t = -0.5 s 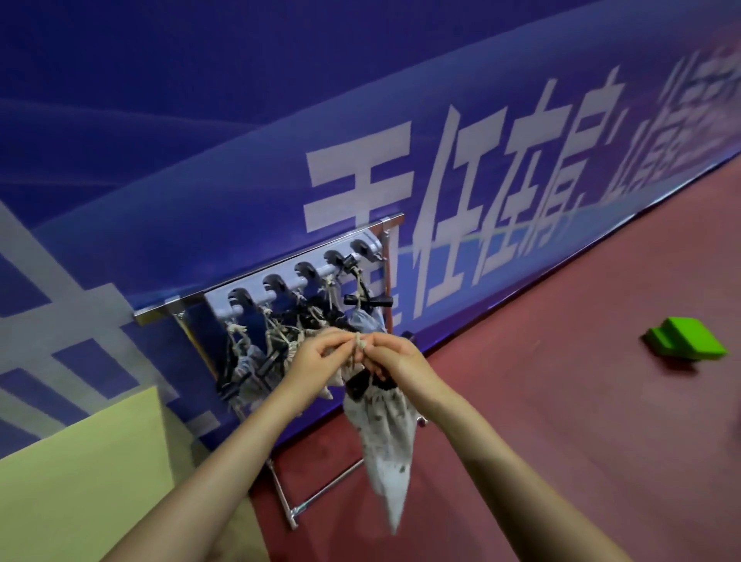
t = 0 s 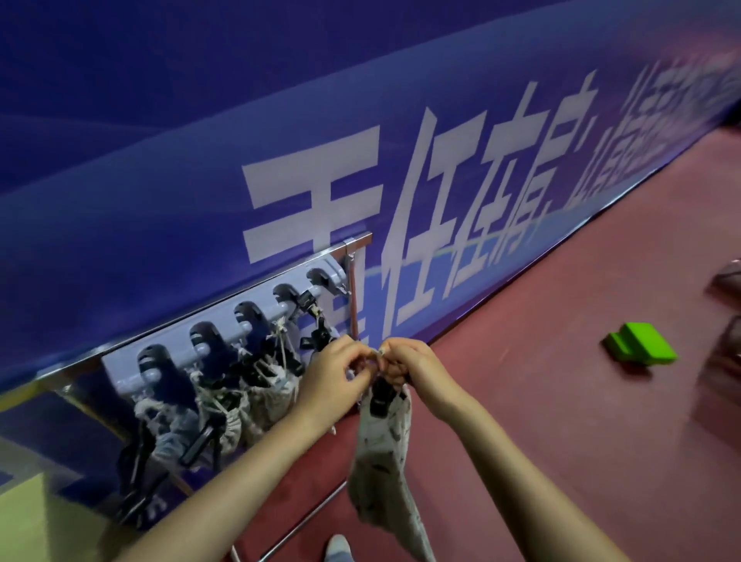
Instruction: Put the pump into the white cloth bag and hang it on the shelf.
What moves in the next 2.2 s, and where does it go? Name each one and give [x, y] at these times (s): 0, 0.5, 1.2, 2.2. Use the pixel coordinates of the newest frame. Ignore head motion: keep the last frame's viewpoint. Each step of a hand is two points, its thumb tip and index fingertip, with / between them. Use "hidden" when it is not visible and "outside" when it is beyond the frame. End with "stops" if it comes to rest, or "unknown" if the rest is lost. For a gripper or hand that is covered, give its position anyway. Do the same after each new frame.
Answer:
white cloth bag with black pump: [383, 454] [369, 324] [372, 319] [375, 324]
left hand: [375, 366]/[377, 367] [359, 295]/[359, 292] [345, 293]/[342, 305] [342, 294]/[336, 302]
right hand: [382, 358]/[385, 371] [356, 280]/[365, 289] [349, 290]/[358, 294] [349, 300]/[356, 307]

